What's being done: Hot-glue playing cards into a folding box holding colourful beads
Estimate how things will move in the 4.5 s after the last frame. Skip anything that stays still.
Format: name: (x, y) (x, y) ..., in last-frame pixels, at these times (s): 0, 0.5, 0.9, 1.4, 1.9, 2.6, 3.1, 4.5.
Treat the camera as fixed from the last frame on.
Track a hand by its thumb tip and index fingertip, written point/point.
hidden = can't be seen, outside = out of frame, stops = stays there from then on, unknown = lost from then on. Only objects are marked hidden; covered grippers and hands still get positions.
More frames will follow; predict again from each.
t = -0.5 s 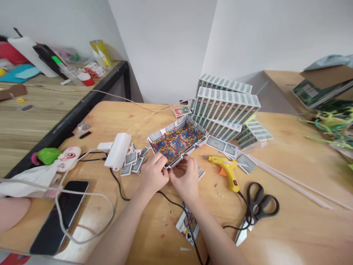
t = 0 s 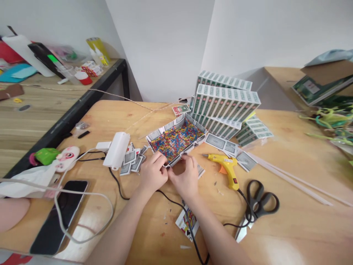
left hand: (160, 167)/(166, 167) (160, 166)/(166, 166) (160, 166)/(167, 166) (160, 166)/(167, 166) (160, 165)/(172, 159) (175, 159)/(175, 164) (175, 159)/(175, 163) (175, 159)/(177, 159)
right hand: (173, 168)/(179, 158) (174, 167)/(179, 161) (173, 167)/(179, 163) (173, 167)/(180, 162) (173, 166)/(179, 161) (175, 164)/(179, 163) (175, 166)/(179, 161) (175, 163)/(181, 166)

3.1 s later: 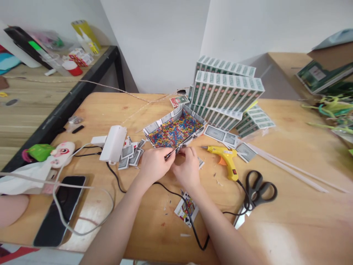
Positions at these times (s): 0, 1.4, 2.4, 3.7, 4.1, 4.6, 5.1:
playing-card box with colourful beads: (174, 130) (178, 130) (178, 128) (174, 137) stops
left hand: (173, 152)/(174, 156) (173, 153)/(176, 152) (169, 147)/(161, 158) (167, 167)/(172, 151) (168, 168)/(174, 151) stops
right hand: (174, 159)/(177, 154) (173, 156)/(180, 159) (172, 158)/(178, 150) (187, 169)/(183, 154) (187, 167)/(182, 154) stops

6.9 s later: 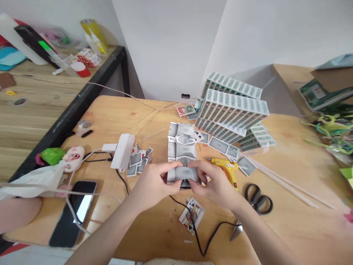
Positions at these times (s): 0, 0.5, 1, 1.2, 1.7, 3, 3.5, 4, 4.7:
playing-card box with colourful beads: (183, 153) (183, 153) (182, 155) (182, 155) (181, 153) (180, 153) (182, 152) (171, 154) (170, 155)
yellow hot glue gun: (228, 167) (228, 167) (228, 167) (228, 167) (228, 167) (228, 167) (229, 167) (252, 175) (233, 189)
left hand: (180, 182)/(183, 170) (181, 180)/(183, 168) (181, 180)/(183, 167) (181, 181)/(183, 168) (180, 180)/(180, 167) (179, 178)/(178, 167) (179, 173)/(187, 166) (183, 170)/(178, 167) (183, 169)/(178, 167)
right hand: (192, 181)/(187, 171) (192, 181)/(188, 172) (191, 180)/(188, 172) (193, 180)/(190, 170) (192, 180)/(188, 168) (223, 172)/(233, 172) (221, 173)/(232, 171) (233, 180)/(253, 195) (227, 188)/(234, 201)

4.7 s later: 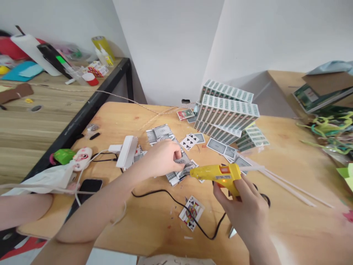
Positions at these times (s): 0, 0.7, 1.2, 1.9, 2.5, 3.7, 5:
yellow hot glue gun: (221, 175) (215, 172) (215, 173) (216, 172) (219, 171) (227, 167) (231, 168)
right hand: (221, 182)/(227, 192) (222, 183)/(221, 184) (223, 183)/(223, 187) (227, 183)/(224, 185) (231, 182)/(227, 186) (239, 181)/(236, 186) (243, 182)/(248, 194)

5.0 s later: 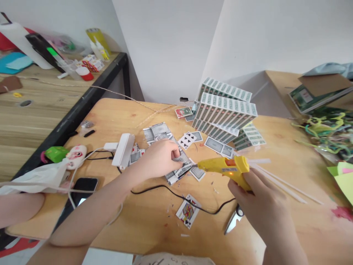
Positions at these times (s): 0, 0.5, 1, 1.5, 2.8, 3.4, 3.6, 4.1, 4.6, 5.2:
playing-card box with colourful beads: (167, 152) (185, 151) (189, 154) (187, 153) (188, 159) (189, 161) (189, 162) (190, 162) (191, 162) (183, 149)
yellow hot glue gun: (229, 167) (252, 164) (216, 156) (214, 154) (211, 157) (216, 162) (218, 163) (223, 164) (222, 166) (236, 173)
left hand: (179, 163)/(175, 163) (181, 166)/(180, 171) (178, 167)/(185, 169) (182, 181)/(167, 149) (173, 179)/(165, 147) (172, 180)/(169, 147) (172, 180)/(169, 147) (173, 181)/(169, 148) (173, 181)/(168, 148) (181, 173)/(161, 147)
right hand: (240, 181)/(245, 193) (247, 176)/(267, 196) (219, 167)/(225, 175) (216, 166)/(222, 173) (217, 169)/(221, 176) (216, 173)/(229, 179) (219, 174)/(231, 181) (227, 175)/(239, 184) stops

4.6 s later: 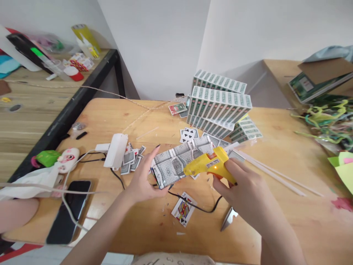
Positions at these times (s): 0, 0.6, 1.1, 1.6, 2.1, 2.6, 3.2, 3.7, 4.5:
playing-card box with colourful beads: (183, 160) (174, 147) (178, 150) (179, 149) (178, 149) (180, 148) stops
yellow hot glue gun: (212, 163) (231, 169) (214, 167) stops
left hand: (165, 181)/(158, 147) (173, 172)/(150, 147) (178, 174)/(155, 148) (177, 176)/(156, 149) (176, 177)/(156, 148) (179, 178)/(160, 152) (179, 184)/(154, 156) (170, 177)/(169, 174) (170, 177)/(170, 173)
right hand: (219, 175)/(230, 183) (222, 174)/(235, 179) (190, 173)/(189, 168) (176, 170)/(175, 165) (177, 167)/(177, 169) (178, 167)/(179, 169) stops

